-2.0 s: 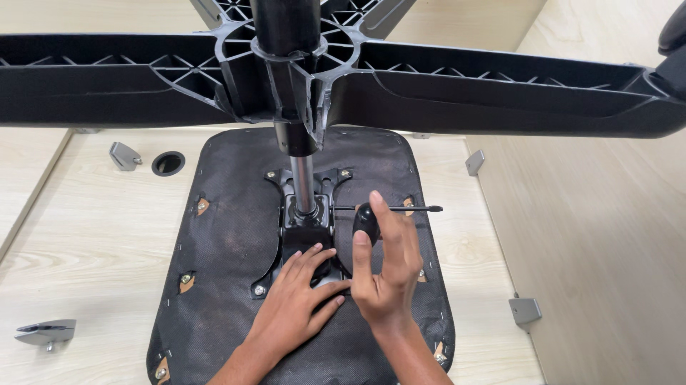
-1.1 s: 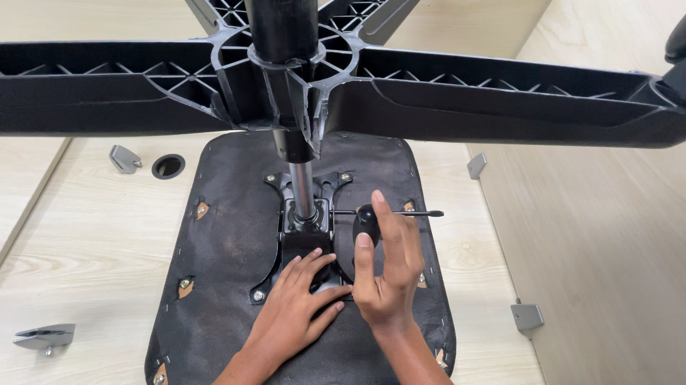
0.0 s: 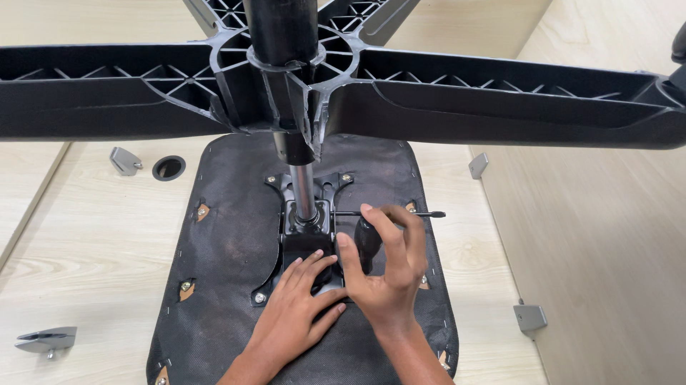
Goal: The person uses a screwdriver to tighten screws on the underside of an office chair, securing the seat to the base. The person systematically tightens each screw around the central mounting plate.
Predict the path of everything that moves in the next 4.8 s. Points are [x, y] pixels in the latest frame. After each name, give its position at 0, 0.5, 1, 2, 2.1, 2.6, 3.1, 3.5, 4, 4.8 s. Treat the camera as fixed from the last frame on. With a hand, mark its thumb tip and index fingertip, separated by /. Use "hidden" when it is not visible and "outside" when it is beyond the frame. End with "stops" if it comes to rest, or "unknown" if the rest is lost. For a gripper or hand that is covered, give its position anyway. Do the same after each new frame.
right hand: [348, 237]/[367, 209] [349, 231]/[366, 205] [353, 230]/[368, 201] [360, 234]/[375, 198] [361, 240]/[368, 209] [351, 241]/[364, 210] [342, 238]/[369, 212] [356, 238]/[364, 211] [347, 242]/[364, 215] [359, 237]/[364, 207]

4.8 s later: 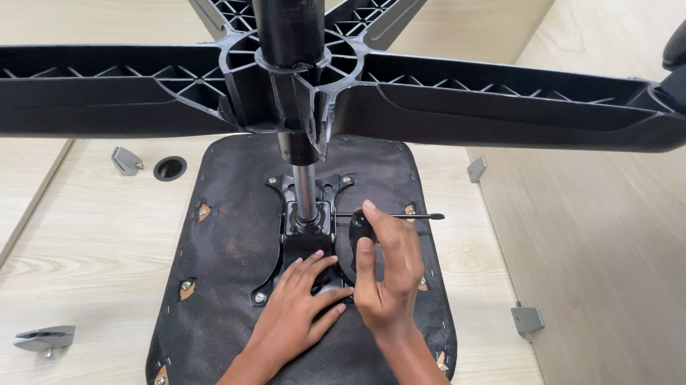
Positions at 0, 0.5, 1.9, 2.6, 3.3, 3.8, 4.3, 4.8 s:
black-handled screwdriver: [361, 232] [369, 242] [379, 244] [392, 245] [382, 236] [343, 233] [277, 228] [254, 246]
silver screw: hidden [355, 293] [358, 292] [352, 294] [289, 310] [285, 315] [284, 313] hidden
left hand: [344, 308]/[348, 290] [344, 308]/[348, 290] [353, 298]/[352, 284] [359, 303]/[348, 290] [289, 309]/[286, 299] [286, 324]/[285, 305] [241, 305]/[228, 294] [251, 308]/[241, 293]
right hand: [361, 237]/[366, 206] [359, 245]/[368, 214] [377, 245]/[383, 219] [393, 240]/[402, 213] [379, 229]/[389, 202] [328, 230]/[348, 203] [258, 229]/[273, 199] [235, 250]/[248, 219]

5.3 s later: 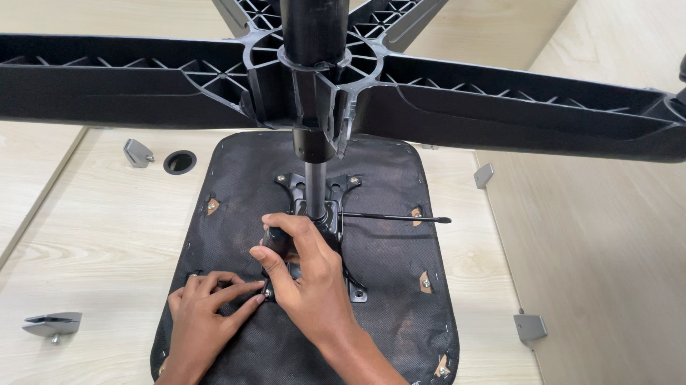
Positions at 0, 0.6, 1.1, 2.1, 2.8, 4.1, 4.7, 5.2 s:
black-handled screwdriver: [274, 243] [231, 263] [242, 270] [247, 273] [242, 255] [238, 265] [249, 258] [248, 263]
left hand: [263, 302]/[258, 286] [254, 306]/[241, 290] [257, 305]/[239, 283] [257, 305]/[243, 291] stops
right hand: [254, 248]/[265, 220] [222, 279]/[211, 239] [221, 284]/[226, 250] [223, 285]/[225, 260] [239, 266]/[229, 242] [225, 280]/[217, 248] [233, 274]/[227, 249] [231, 277]/[237, 242]

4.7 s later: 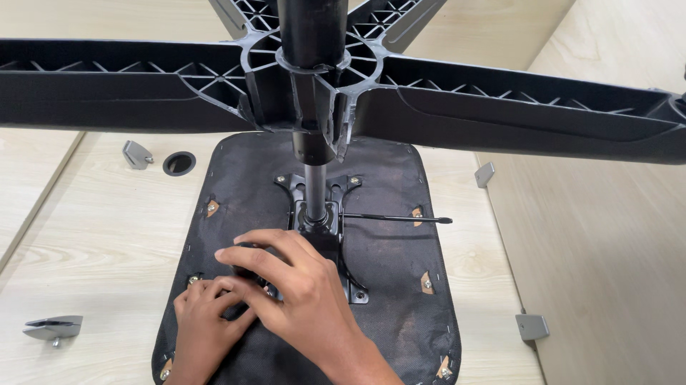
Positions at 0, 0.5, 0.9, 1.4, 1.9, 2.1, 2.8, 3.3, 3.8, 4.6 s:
black-handled screwdriver: [247, 264] [246, 268] [240, 261] [241, 252] [237, 259] [232, 255] [237, 257] [240, 260] [233, 265] [242, 268]
right hand: [230, 280]/[224, 255] [228, 284]/[234, 247] [232, 274]/[217, 244] [236, 273]/[219, 247] [239, 278]/[223, 242] [245, 275]/[219, 241] [237, 277]/[217, 247] [238, 279]/[230, 245] [224, 293]/[220, 252] [222, 280]/[225, 252]

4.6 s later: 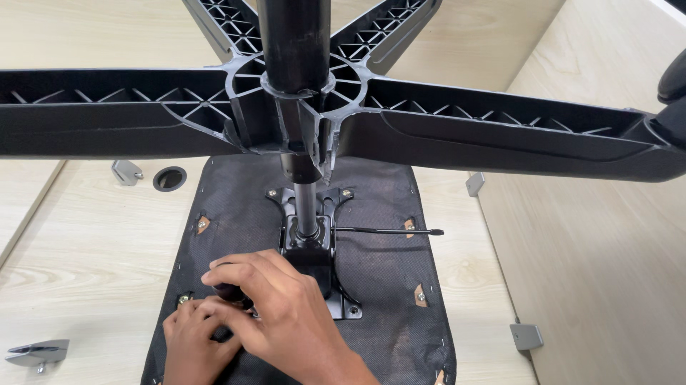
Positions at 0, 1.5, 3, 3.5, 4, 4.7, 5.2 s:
black-handled screwdriver: [229, 290] [216, 289] [226, 290] [218, 290] [216, 279] [216, 286] [219, 286]
right hand: [208, 303]/[211, 275] [217, 306]/[197, 275] [211, 306]/[212, 275] [208, 310]/[199, 276] [210, 301]/[194, 275] [227, 301]/[199, 269] [219, 305]/[203, 275]

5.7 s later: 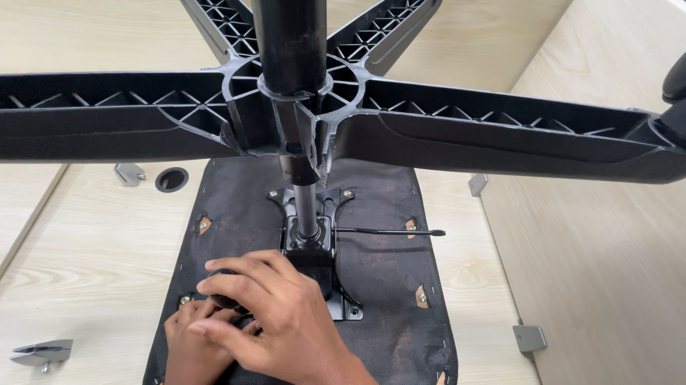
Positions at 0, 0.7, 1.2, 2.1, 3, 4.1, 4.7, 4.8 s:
black-handled screwdriver: [224, 293] [222, 288] [230, 294] [219, 284] [223, 280] [210, 285] [217, 286] [220, 288]
right hand: [199, 321]/[209, 287] [206, 312]/[202, 280] [198, 309]/[215, 272] [216, 305]/[200, 271] [206, 310]/[202, 275] [218, 304]/[198, 270] [203, 311]/[197, 277] [208, 303]/[199, 274]

